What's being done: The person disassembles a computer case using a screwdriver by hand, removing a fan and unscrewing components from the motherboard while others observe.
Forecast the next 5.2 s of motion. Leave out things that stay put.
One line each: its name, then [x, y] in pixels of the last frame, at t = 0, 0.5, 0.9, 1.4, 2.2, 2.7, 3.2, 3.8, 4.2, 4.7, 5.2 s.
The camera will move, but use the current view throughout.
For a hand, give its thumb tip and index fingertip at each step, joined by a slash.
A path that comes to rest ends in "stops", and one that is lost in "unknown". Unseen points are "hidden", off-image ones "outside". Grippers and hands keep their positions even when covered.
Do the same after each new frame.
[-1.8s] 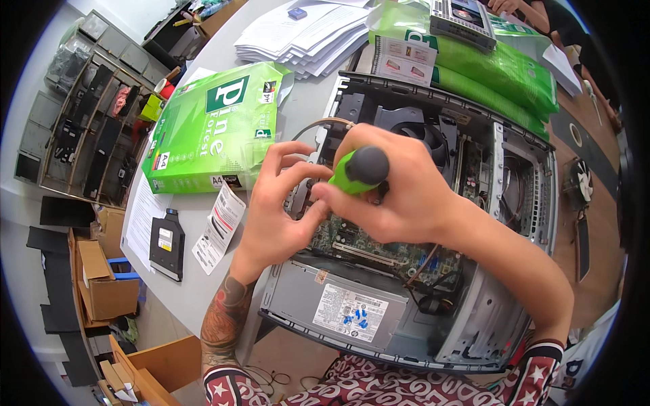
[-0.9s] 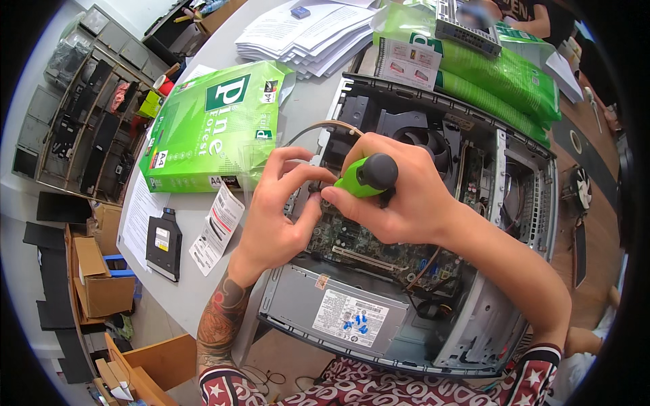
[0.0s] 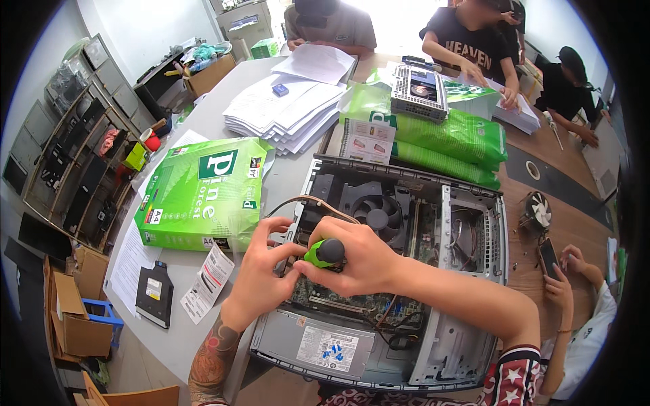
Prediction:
green and black screwdriver: [324, 254] [343, 235] [338, 235] [341, 222] [344, 199] [397, 137] [394, 139] [395, 150] [358, 208] [358, 230] [356, 229]
left hand: [301, 266]/[306, 254] [289, 266]/[295, 248] [291, 265]/[296, 247] [298, 255]/[300, 229] [293, 244]/[291, 237] [288, 261]/[285, 267] [289, 265]/[284, 268] [296, 271]/[297, 270] [273, 246]/[269, 243] [291, 255]/[283, 243] [290, 255]/[285, 245]
right hand: [302, 271]/[323, 254] [309, 250]/[330, 235] [309, 249]/[329, 236] [310, 234]/[329, 227] [318, 214]/[334, 206] [371, 145]/[382, 149] [370, 144]/[382, 147] [368, 151]/[384, 160] [335, 223]/[347, 218] [339, 242]/[347, 233] [337, 241]/[345, 231]

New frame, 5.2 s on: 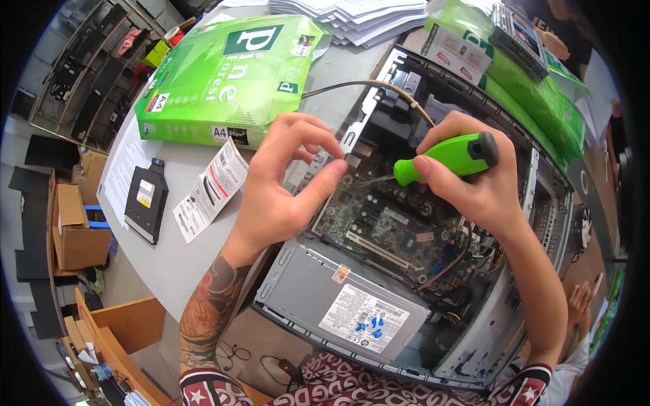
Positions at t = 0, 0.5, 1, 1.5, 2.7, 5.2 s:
green and black screwdriver: [447, 158] [446, 155] [447, 155] [441, 163] [412, 151] [428, 150]
right hand: [416, 167]/[428, 157] [411, 166]/[428, 154] [409, 167]/[431, 155] [402, 177]/[424, 159] [368, 170]/[406, 154] [379, 157]/[414, 153]

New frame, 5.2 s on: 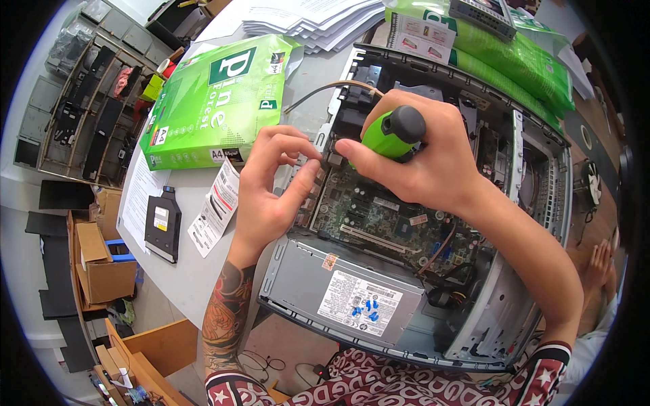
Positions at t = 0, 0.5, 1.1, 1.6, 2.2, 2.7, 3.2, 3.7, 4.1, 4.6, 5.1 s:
green and black screwdriver: [392, 135] [391, 140] [388, 142] [389, 143] [389, 147] [384, 143] [374, 144] [373, 144] [375, 147] [373, 147] [364, 143]
right hand: [347, 150]/[380, 140] [343, 160]/[376, 144] [344, 161]/[377, 147] [345, 163]/[375, 143] [343, 165]/[375, 145] [344, 161]/[378, 143] [336, 166]/[374, 145] [334, 164]/[372, 144] [344, 167]/[365, 146] [344, 167]/[366, 146] [339, 161]/[362, 142]

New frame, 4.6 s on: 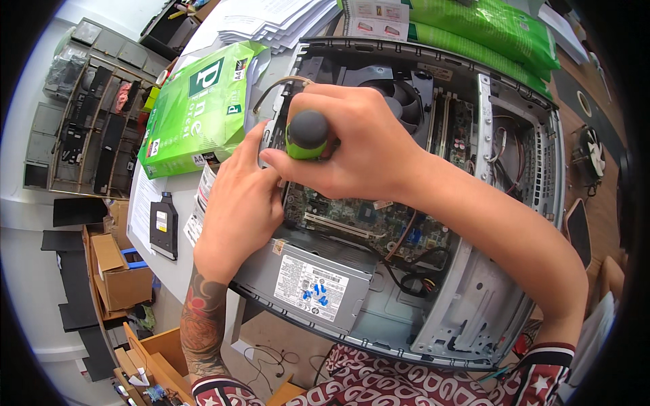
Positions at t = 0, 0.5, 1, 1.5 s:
green and black screwdriver: [307, 136] [300, 134] [290, 138] [293, 134]
left hand: [273, 186]/[274, 178] [268, 182]/[288, 152] [270, 183]/[291, 146] [272, 182]/[292, 147]
right hand: [277, 159]/[301, 136] [274, 154]/[301, 132] [264, 161]/[291, 132] [273, 159]/[295, 134]

